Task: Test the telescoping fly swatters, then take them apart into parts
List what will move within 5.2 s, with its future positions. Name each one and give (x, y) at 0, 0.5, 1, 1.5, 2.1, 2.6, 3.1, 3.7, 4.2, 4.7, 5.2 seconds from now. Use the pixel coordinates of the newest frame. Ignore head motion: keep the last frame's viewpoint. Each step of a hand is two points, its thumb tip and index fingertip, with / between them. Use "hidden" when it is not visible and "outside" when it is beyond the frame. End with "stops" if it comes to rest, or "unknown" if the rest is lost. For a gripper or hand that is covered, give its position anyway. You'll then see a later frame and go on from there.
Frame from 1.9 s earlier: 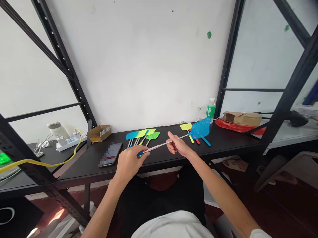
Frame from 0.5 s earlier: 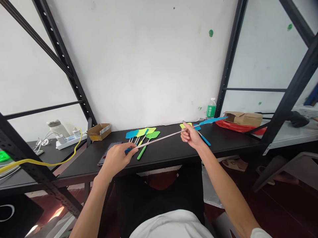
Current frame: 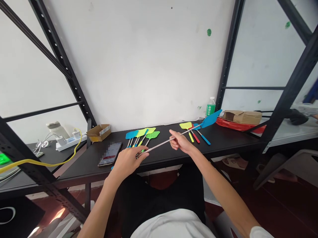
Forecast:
blue telescoping fly swatter: (171, 139) (169, 139) (169, 138) (167, 137) (153, 135) (150, 130) (143, 137) (136, 139) (143, 138) (145, 141) (155, 143)
left hand: (147, 153)/(147, 150) (143, 151)/(144, 152) (138, 151)/(139, 151) (120, 151)/(121, 150) (112, 147)/(111, 144) (127, 147)/(126, 149) (89, 139)/(97, 146) (80, 146)/(81, 148) (86, 145)/(80, 145) (88, 145)/(70, 146) (84, 148)/(83, 152)
right hand: (169, 130)/(177, 142) (169, 133)/(177, 142) (174, 130)/(182, 139) (189, 125)/(197, 135) (185, 124)/(186, 131) (184, 124)/(183, 128) (181, 126)/(179, 128) (212, 118)/(208, 119) (222, 120)/(220, 120) (220, 123)/(220, 123) (230, 125)/(230, 125)

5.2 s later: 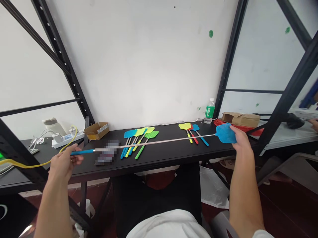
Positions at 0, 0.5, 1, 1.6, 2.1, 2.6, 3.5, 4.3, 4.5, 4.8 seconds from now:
blue telescoping fly swatter: (154, 143) (153, 146) (154, 144) (149, 141) (148, 147) (150, 143) (150, 142) (152, 140) stops
left hand: (81, 146)/(80, 150) (86, 158)/(83, 157) (87, 155)/(85, 157) (97, 151)/(95, 153) (83, 152)/(80, 159) (100, 150)/(94, 157) (102, 152)/(100, 158) (109, 149)/(106, 156) (115, 148)/(112, 156) (118, 147)/(116, 154)
right hand: (229, 126)/(229, 127) (225, 127)/(225, 128) (224, 127)/(225, 128) (204, 123)/(204, 125) (208, 136)/(204, 136) (201, 135)/(198, 137) (197, 134)/(193, 134) (193, 133)/(191, 133) (188, 134)/(186, 134) (186, 134)/(183, 134)

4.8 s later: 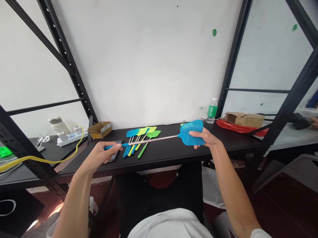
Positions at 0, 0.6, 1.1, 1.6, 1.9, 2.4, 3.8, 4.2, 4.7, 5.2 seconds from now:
blue telescoping fly swatter: (156, 139) (155, 139) (157, 139) (160, 141) (163, 140) (165, 130) (192, 130) (187, 132) (186, 129) (186, 129)
green telescoping fly swatter: (148, 143) (148, 143) (148, 143) (148, 143) (148, 143) (148, 143) (148, 143) (148, 143) (153, 145) (158, 147)
left hand: (122, 146)/(120, 152) (121, 145)/(120, 151) (127, 146)/(125, 150) (139, 146)/(138, 151) (139, 148)/(138, 147) (145, 144)/(144, 154) (155, 158)/(156, 154) (155, 159)/(156, 154) (151, 159)/(156, 154) (146, 161)/(155, 152)
right hand: (189, 134)/(185, 133) (187, 133)/(184, 132) (182, 134)/(181, 135) (177, 137)/(174, 137) (177, 135)/(175, 137) (182, 122)/(169, 127) (182, 137)/(184, 131) (185, 139)/(185, 132) (182, 139)/(183, 135) (181, 138)/(182, 135)

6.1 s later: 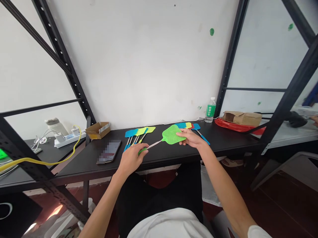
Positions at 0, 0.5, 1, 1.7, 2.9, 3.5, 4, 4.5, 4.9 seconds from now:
green telescoping fly swatter: (159, 142) (156, 143) (157, 144) (156, 140) (162, 142) (170, 139) (165, 140) (162, 146) (165, 144)
left hand: (146, 150)/(149, 147) (142, 148)/(145, 151) (145, 149)/(148, 150) (143, 146)/(146, 143) (160, 149)/(163, 156) (158, 155)/(157, 160) (154, 153)/(154, 151) (160, 152)/(155, 161) (162, 152)/(158, 161)
right hand: (175, 135)/(173, 131) (174, 138)/(174, 139) (173, 140)/(171, 139) (171, 135)/(170, 130) (166, 130)/(164, 135) (182, 119)/(181, 125) (169, 127)/(164, 136) (164, 131)/(162, 142) (172, 125)/(170, 135)

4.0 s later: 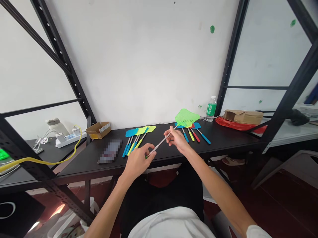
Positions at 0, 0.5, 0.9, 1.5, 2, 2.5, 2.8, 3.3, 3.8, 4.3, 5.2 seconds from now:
green telescoping fly swatter: (165, 139) (161, 146) (165, 143) (167, 140) (167, 141) (165, 137) (161, 138) (157, 130) (153, 129) (143, 129) (133, 140)
left hand: (155, 152)/(154, 151) (160, 151)/(156, 160) (163, 151)/(158, 161) (155, 153)/(150, 161) (145, 154)/(138, 162) (125, 152)/(120, 161) (118, 154)/(111, 161) (98, 137)/(99, 136) (90, 132)/(97, 140) (85, 137)/(88, 138) (69, 142)/(70, 148)
right hand: (169, 126)/(165, 135) (164, 130)/(162, 141) (172, 124)/(170, 134) (184, 118)/(182, 127) (202, 113)/(199, 122) (208, 116)/(204, 122) (209, 116)/(204, 122) (209, 118)/(204, 121) (209, 116)/(205, 121) (204, 118)/(201, 119) (214, 121)/(214, 121)

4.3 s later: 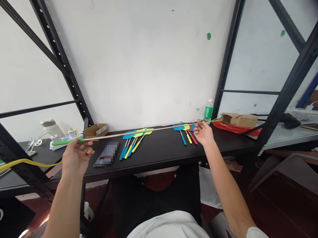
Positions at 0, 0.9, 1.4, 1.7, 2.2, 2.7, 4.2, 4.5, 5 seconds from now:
green telescoping fly swatter: (142, 132) (131, 142) (133, 140) (133, 138) (146, 139) (153, 144) (154, 142) (155, 144) (153, 147)
left hand: (82, 140)/(85, 141) (65, 145)/(67, 150) (78, 143)/(79, 148) (87, 139)/(93, 143) (83, 141)/(82, 141) (100, 157)/(101, 156) (119, 152)/(117, 158) (111, 153)/(112, 153) (104, 154)/(105, 154)
right hand: (202, 121)/(199, 122) (211, 124)/(211, 124) (206, 125)/(205, 124) (197, 126)/(196, 124) (213, 125)/(212, 125) (217, 126)/(215, 125) (200, 125)/(199, 124) (205, 131)/(200, 128) (208, 138)/(193, 132)

